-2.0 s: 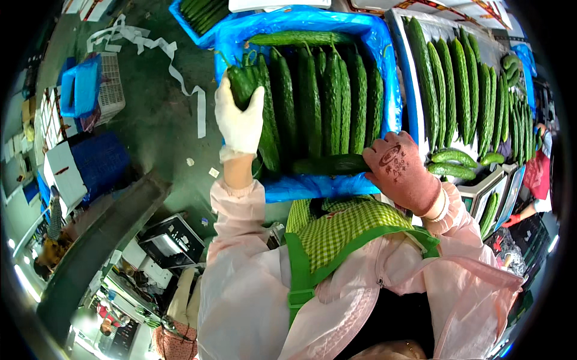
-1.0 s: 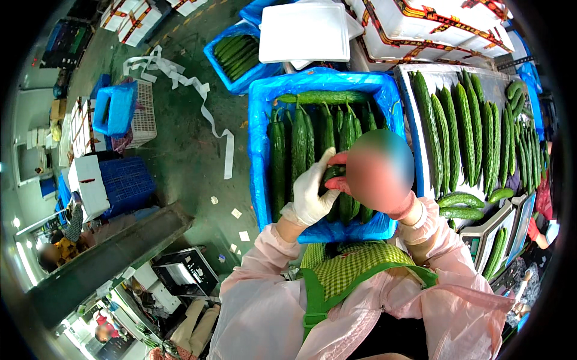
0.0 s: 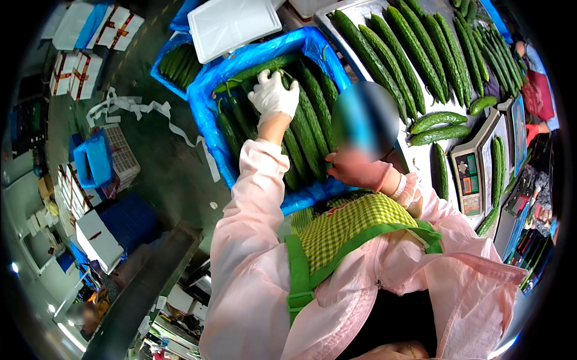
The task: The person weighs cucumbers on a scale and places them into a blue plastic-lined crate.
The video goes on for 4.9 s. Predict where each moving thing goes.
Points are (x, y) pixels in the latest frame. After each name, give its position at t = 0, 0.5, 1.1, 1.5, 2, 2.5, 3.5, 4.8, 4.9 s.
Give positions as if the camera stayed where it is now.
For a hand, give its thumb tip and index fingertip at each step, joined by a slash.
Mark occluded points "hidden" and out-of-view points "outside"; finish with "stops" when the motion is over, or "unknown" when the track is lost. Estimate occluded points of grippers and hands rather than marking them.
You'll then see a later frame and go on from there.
thick cucumber with stem: (302, 133) (279, 161) (283, 152) (291, 148) (258, 144) (274, 140) hidden hidden hidden
ridged cucumber with stem: (319, 108) (319, 108) (319, 128) (318, 125) (297, 121) hidden hidden hidden hidden
thick green cucumber: hidden hidden hidden hidden hidden (305, 130) (259, 146) hidden hidden
left hand: (294, 84)/(277, 75) (252, 137)/(244, 133) (265, 126)/(234, 107) (273, 118)/(248, 96) (233, 95)/(218, 82) (293, 79)/(263, 61) (217, 75)/(233, 77) (303, 59)/(287, 50) (298, 63)/(281, 52)
right hand: (333, 172)/(329, 163) (322, 132)/(317, 114) (304, 114)/(300, 89) (317, 150)/(318, 129) (283, 120)/(295, 105) (339, 165)/(335, 155) (366, 121)/(365, 110) (332, 141)/(329, 127) (345, 141)/(349, 123)

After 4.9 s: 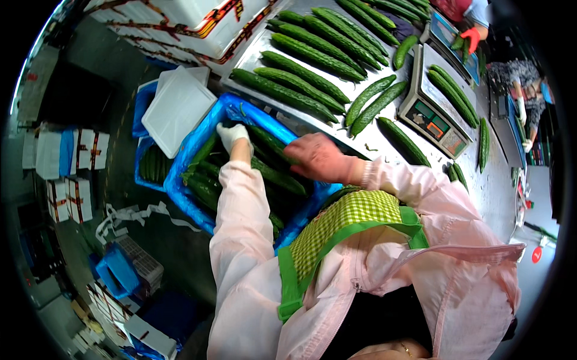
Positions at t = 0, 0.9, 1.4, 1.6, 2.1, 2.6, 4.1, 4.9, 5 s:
slender light green cucumber: (302, 87) (302, 87) (310, 82) (382, 116) (447, 88) (458, 79) (465, 96) stops
long tapered cucumber: (457, 93) (457, 93) (457, 93) (457, 93) (457, 93) (444, 87) (491, 158) (437, 124) (418, 131)
left hand: (237, 125)/(222, 123) (253, 116)/(249, 122) (289, 100)/(268, 72) (333, 116)/(338, 79) (413, 86)/(417, 71) (428, 71)/(427, 59) (447, 48)/(443, 42) (450, 128)/(444, 113) (429, 118)/(426, 113)
right hand: (298, 167)/(292, 152) (323, 115)/(325, 110) (327, 113)/(331, 117) (390, 147)/(388, 143) (467, 104)/(464, 98) (455, 98)/(455, 99) (484, 175)/(484, 173) (445, 153)/(452, 138) (439, 150)/(448, 129)

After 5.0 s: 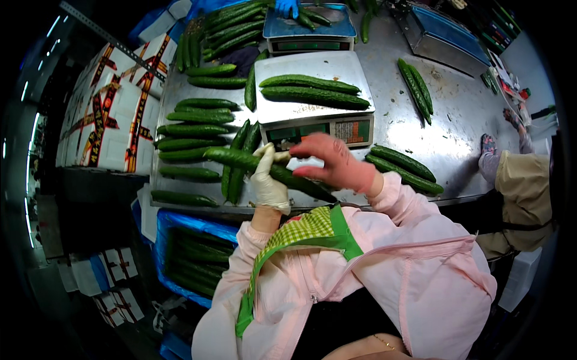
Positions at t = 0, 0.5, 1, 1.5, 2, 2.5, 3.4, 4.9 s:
slender light green cucumber: (310, 83) (310, 83) (298, 79) (326, 138) (329, 141) (328, 150) (392, 96) (391, 89)
long dark green cucumber: (316, 97) (316, 97) (303, 93) (347, 150) (352, 147) (331, 147) (410, 115) (405, 90)
long tapered cucumber: (266, 171) (259, 177) (255, 179) (272, 155) (283, 129) (268, 146) (256, 149) (259, 158)
left hand: (269, 151)/(269, 145) (258, 159)/(255, 158) (255, 160)/(251, 159) (316, 151)/(296, 110) (326, 139)/(309, 104) (311, 150)/(292, 110) (274, 134)/(263, 116) (255, 137)/(252, 128)
right hand: (301, 171)/(295, 145) (320, 110)/(310, 75) (318, 112)/(306, 77) (378, 185)/(335, 177) (375, 177)/(340, 173) (358, 179)/(333, 134) (415, 94)/(380, 79) (386, 88)/(402, 85)

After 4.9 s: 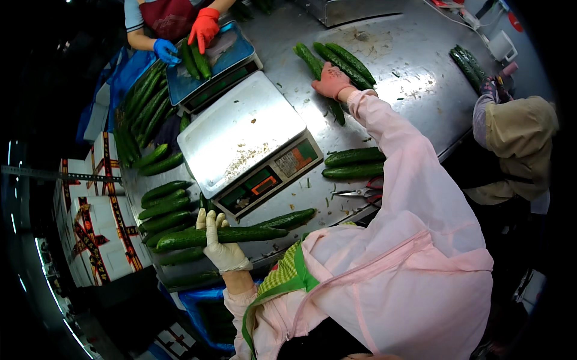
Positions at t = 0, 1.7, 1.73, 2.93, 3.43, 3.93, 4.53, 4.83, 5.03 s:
long tapered cucumber: (221, 236) (224, 118) (227, 115) (218, 142) stops
curved green cucumber: hidden (210, 217) (211, 215) (200, 229) (227, 228) (234, 139) (238, 134) stops
left hand: (207, 221)/(201, 211) (217, 239)/(204, 239) (217, 238)/(204, 238) (205, 251)/(203, 243) (229, 238)/(228, 221) (230, 206)/(217, 196) (262, 230)/(250, 226) (283, 230)/(267, 209) (278, 226)/(263, 207)
right hand: (315, 82)/(330, 68) (258, 116)/(249, 101) (259, 115)/(251, 100) (286, 166)/(279, 154) (248, 209)/(219, 206) (257, 136)/(242, 123) (325, 60)/(330, 37) (364, 62)/(362, 42) (348, 66)/(345, 47)

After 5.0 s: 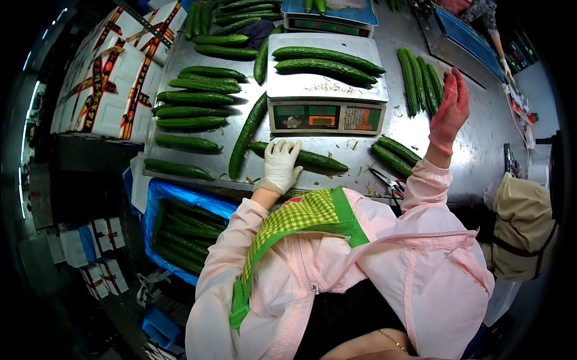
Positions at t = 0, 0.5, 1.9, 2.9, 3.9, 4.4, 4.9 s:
long dark green cucumber: (417, 79) (417, 79) (417, 79) (426, 78) (347, 71) (348, 72) (285, 99)
long tapered cucumber: (329, 56) (325, 54) (393, 61) (401, 75) stops
curved green cucumber: (325, 68) (319, 69) (383, 62) (389, 71) stops
left hand: (300, 168)/(300, 142) (294, 170)/(298, 148) (287, 175)/(294, 151) (295, 165)/(300, 143) (351, 123)/(337, 98) (349, 118)/(339, 99) (331, 127)/(316, 101)
right hand: (453, 81)/(454, 70) (325, 82)/(330, 45) (373, 69)/(387, 71) (417, 108)/(419, 99) (368, 145)/(362, 134) (365, 145)/(358, 131) (349, 146)/(343, 129)

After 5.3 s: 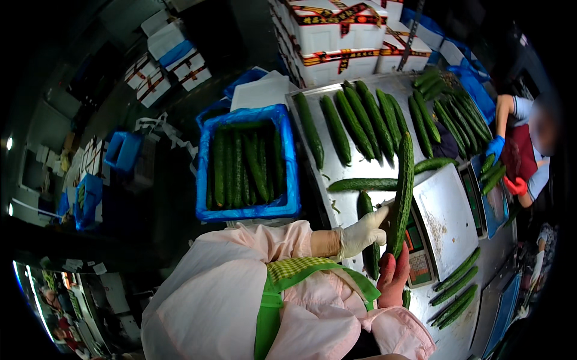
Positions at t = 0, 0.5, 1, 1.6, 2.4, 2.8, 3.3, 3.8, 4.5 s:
long dark green cucumber: (403, 193) (237, 173) (170, 192) (179, 159) (195, 125) (211, 100) (237, 94) hidden hidden
left hand: (387, 240)/(401, 204) (236, 189)/(254, 184) (170, 185)/(177, 187) (182, 166)/(188, 166) (180, 156)/(182, 158) (186, 140)/(187, 143) (196, 138)/(196, 138) (195, 141)/(194, 139) (200, 137)/(203, 138)
right hand: (388, 256)/(394, 241) (245, 232)/(253, 206) (225, 220)/(233, 206) (173, 181)/(187, 173) (188, 127)/(190, 133) (207, 102)/(206, 107) (232, 96)/(231, 99) (240, 95)/(244, 96) (198, 106)/(204, 109)

